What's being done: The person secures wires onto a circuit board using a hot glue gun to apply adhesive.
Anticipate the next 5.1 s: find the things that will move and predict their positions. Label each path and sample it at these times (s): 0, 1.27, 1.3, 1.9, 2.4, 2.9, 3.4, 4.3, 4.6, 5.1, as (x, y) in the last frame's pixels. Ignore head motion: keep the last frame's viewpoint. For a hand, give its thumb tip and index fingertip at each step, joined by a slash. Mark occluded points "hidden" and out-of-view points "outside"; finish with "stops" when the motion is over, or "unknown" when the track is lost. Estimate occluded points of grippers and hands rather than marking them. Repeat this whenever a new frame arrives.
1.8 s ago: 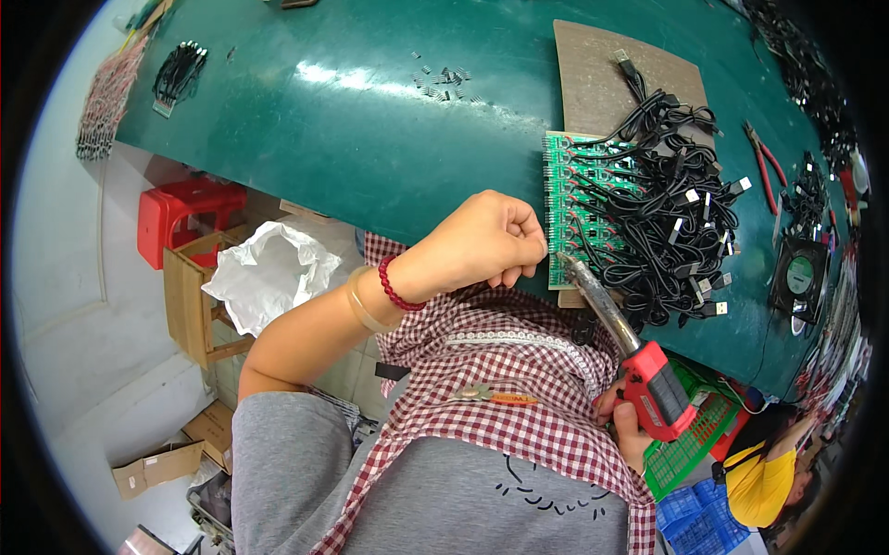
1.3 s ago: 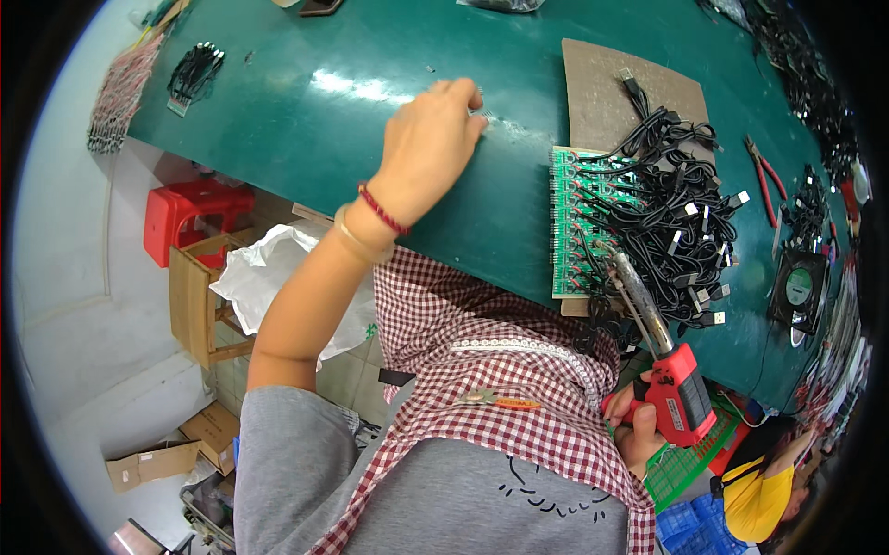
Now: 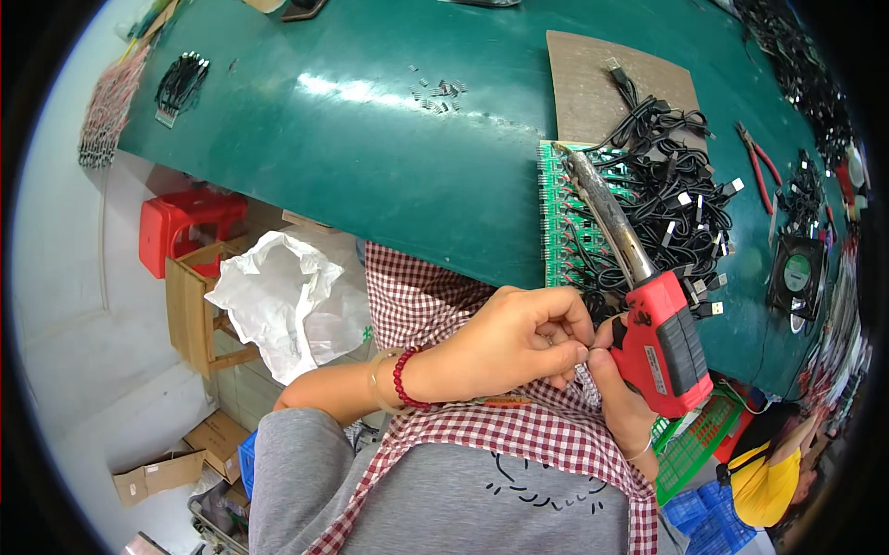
red soldering gun: (656, 312) (648, 372) (647, 372) (645, 375) (642, 377) (648, 374) (648, 372) (681, 370) (706, 359) (651, 310)
tiny electronic component: (588, 352) (544, 268) (544, 268) (545, 271) (544, 271) (545, 270) (544, 270) hidden hidden hidden
tiny electronic component: hidden hidden hidden hidden hidden hidden hidden hidden (484, 119) (576, 358)
left hand: (579, 352)/(582, 342) (536, 270)/(529, 278) (535, 271)/(529, 278) (536, 272)/(532, 278) (534, 271)/(530, 278) (533, 272)/(531, 277) (537, 271)/(531, 280) (457, 106)/(448, 101) (477, 118)/(467, 121) (571, 353)/(566, 351)
right hand: (593, 355)/(612, 329) (613, 414)/(621, 376) (610, 413)/(621, 375) (610, 413)/(606, 415) (601, 415)/(606, 403) (618, 414)/(626, 375) (616, 412)/(623, 377) (654, 414)/(651, 365) (671, 405)/(669, 355) (578, 367)/(604, 320)

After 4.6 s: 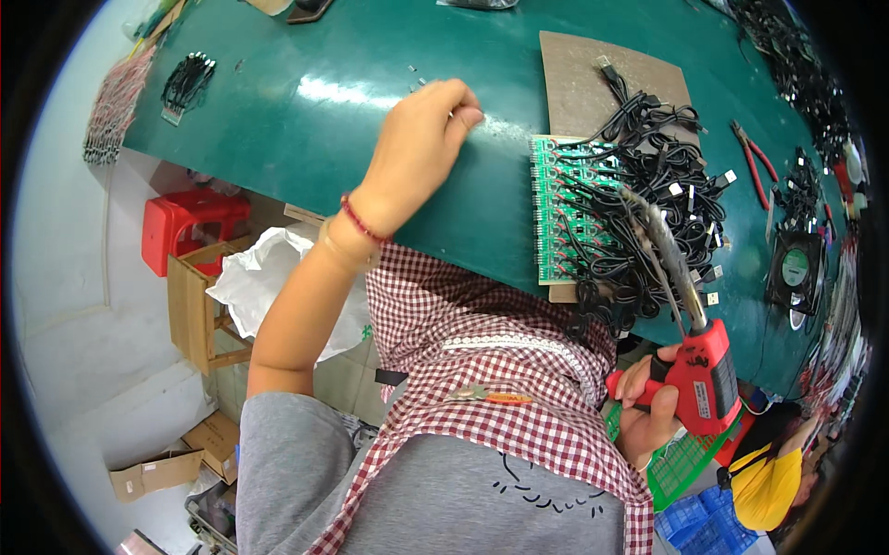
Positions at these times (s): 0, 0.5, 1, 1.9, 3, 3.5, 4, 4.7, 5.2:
red soldering gun: (703, 350) (647, 300) (631, 300) (651, 374) (638, 374) (642, 379) (646, 376) (638, 374) (762, 437)
tiny electronic component: (482, 115) (571, 348) (566, 350) (540, 274) (539, 274) (540, 275) (541, 275) (539, 274) hidden
left hand: (475, 114)/(465, 117) (566, 342)/(561, 341) (554, 346)/(554, 341) (533, 273)/(527, 280) (529, 276)/(526, 280) (532, 275)/(527, 280) (534, 275)/(526, 280) (531, 275)/(526, 279) (532, 269)/(519, 279)
right hand: (668, 396)/(665, 347) (573, 357)/(599, 310) (570, 359)/(580, 341) (620, 416)/(625, 378) (602, 410)/(600, 406) (603, 416)/(603, 405) (611, 412)/(607, 407) (606, 410)/(606, 403) (733, 458)/(740, 417)

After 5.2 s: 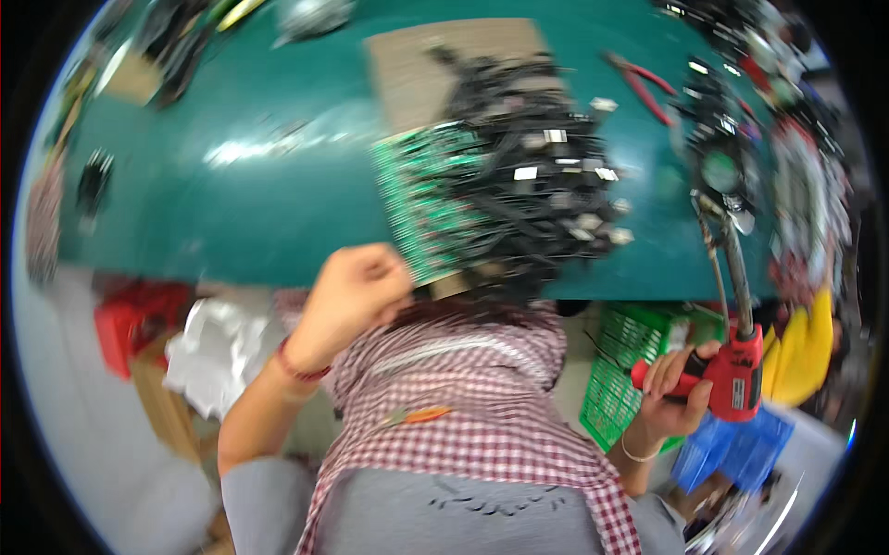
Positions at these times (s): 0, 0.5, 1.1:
red soldering gun: (738, 355) (761, 282) (790, 177)
left hand: (413, 275)/(404, 288) (376, 271)/(380, 284) (396, 136)/(388, 145)
right hand: (711, 388)/(704, 343) (747, 276)/(743, 275) (773, 207)/(748, 162)

